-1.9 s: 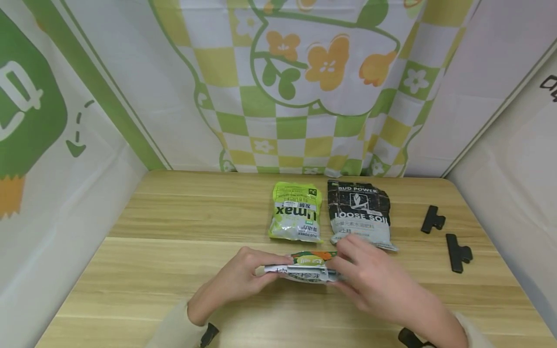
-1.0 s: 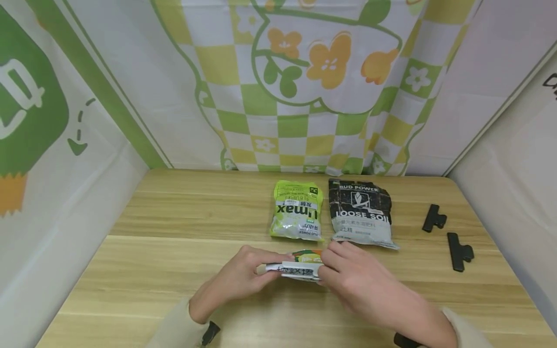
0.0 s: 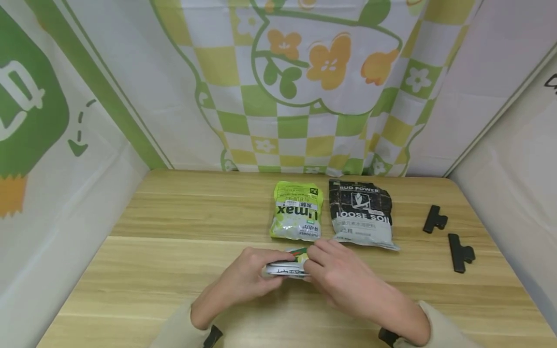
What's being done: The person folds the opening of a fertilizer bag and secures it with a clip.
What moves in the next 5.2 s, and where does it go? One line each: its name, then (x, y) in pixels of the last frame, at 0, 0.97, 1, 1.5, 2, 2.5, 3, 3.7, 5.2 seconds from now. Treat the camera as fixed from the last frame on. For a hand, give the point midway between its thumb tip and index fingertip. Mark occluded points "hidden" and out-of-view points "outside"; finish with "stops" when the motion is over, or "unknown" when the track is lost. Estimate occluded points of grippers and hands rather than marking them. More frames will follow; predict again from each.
white and green fertilizer bag: (300, 263) (303, 259) (303, 259) (314, 260) (313, 262) (312, 270) (303, 281) (290, 276) (237, 232)
pale green crown-shaped clip: (294, 271) (304, 273) (304, 273) (309, 276) (310, 276) (305, 276) (299, 264) (287, 254) (234, 197)
left hand: (283, 266) (284, 267) (283, 267) (283, 267) (283, 269) (280, 270) (275, 267) (265, 258) (217, 202)
right hand: (299, 273) (302, 273) (303, 272) (333, 258) (315, 253) (318, 270) (310, 289) (293, 279) (244, 232)

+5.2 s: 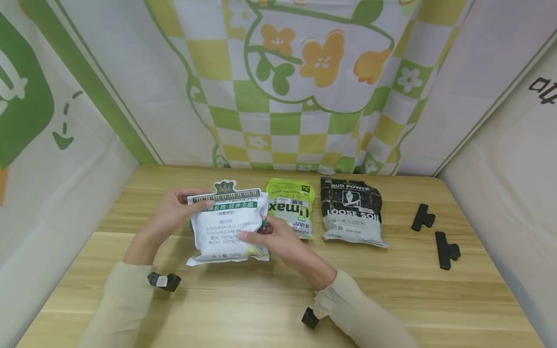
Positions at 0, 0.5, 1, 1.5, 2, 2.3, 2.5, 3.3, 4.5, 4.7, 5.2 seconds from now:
white and green fertilizer bag: (228, 229) (216, 218) (211, 216) (208, 212) (210, 211) stops
pale green crown-shaped clip: (225, 193) (217, 185) stops
left hand: (208, 199) (199, 189) (197, 187) (194, 187) (194, 188) (194, 189) (193, 187) (190, 186) (237, 174) (247, 182) (259, 191)
right hand: (235, 228) (229, 212) (225, 214) (223, 210) (229, 212) (228, 212) (229, 209) (227, 210) (291, 204) (297, 207) (298, 213)

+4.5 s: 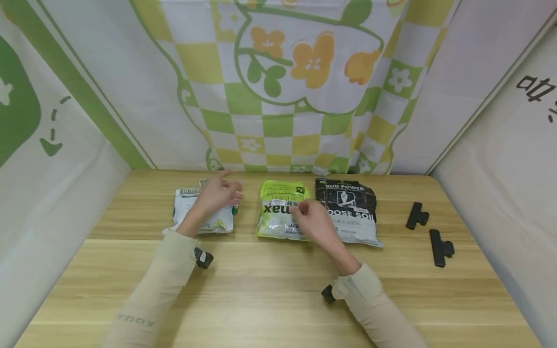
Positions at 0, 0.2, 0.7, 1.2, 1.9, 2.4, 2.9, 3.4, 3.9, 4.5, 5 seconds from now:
lime green Umax fertilizer bag: (284, 209) (284, 209) (284, 209) (284, 209) (282, 210) (282, 211) (284, 209) (280, 211) (279, 227) (279, 244) (277, 251)
left hand: (231, 176) (241, 184) (253, 194) (257, 197) (258, 202) (259, 203) (264, 198) (259, 199) (254, 220) (245, 250) (252, 252)
right hand: (286, 206) (292, 209) (293, 215) (289, 218) (284, 217) (284, 218) (283, 217) (282, 220) (286, 240) (289, 258) (290, 261)

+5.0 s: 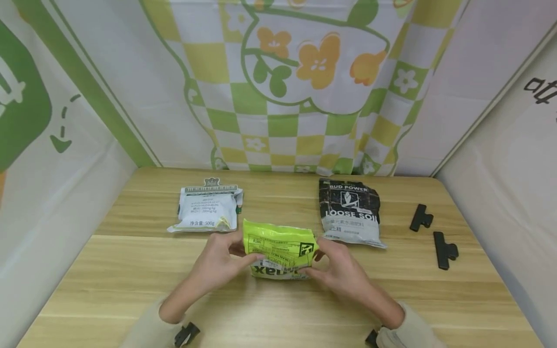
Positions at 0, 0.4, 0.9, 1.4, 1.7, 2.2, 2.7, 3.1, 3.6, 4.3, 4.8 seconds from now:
left hand: (256, 250) (257, 250) (259, 254) (272, 249) (271, 246) (267, 242) (257, 245) (250, 243) (255, 244) (245, 244) (245, 248)
right hand: (294, 260) (292, 262) (283, 253) (280, 250) (281, 248) (287, 247) (294, 242) (296, 239) (302, 246) (308, 247) (310, 251)

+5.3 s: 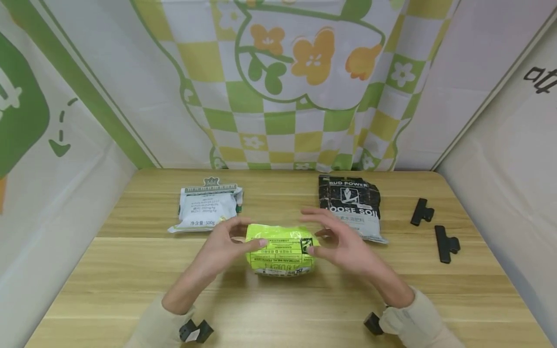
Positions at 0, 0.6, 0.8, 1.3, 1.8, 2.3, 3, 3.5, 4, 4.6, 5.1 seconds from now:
lime green Umax fertilizer bag: (281, 249) (283, 255) (283, 255) (285, 255) (284, 253) (290, 253) (293, 263) stops
left hand: (256, 234) (269, 252) (268, 254) (267, 252) (266, 245) (272, 249) (273, 263) stops
right hand: (295, 237) (287, 253) (288, 251) (290, 248) (291, 242) (300, 246) (303, 262) (302, 261) (313, 252) (351, 224) (392, 207)

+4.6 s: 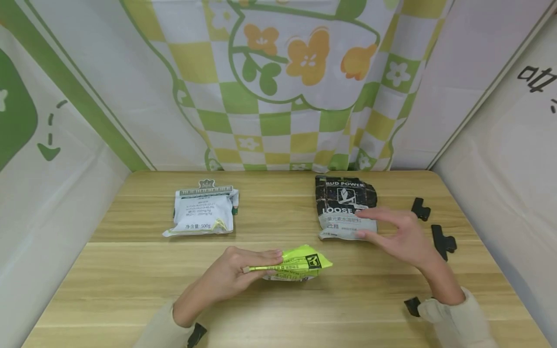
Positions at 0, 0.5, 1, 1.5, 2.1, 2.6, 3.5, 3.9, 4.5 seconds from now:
black bag clip: (444, 242) (444, 242) (444, 242) (444, 242) (441, 244) (442, 244) (434, 234) (427, 230) (405, 228)
right hand: (348, 225) (389, 207) (416, 210) (430, 228) (433, 241) (439, 238) (425, 232) (413, 226) (392, 223)

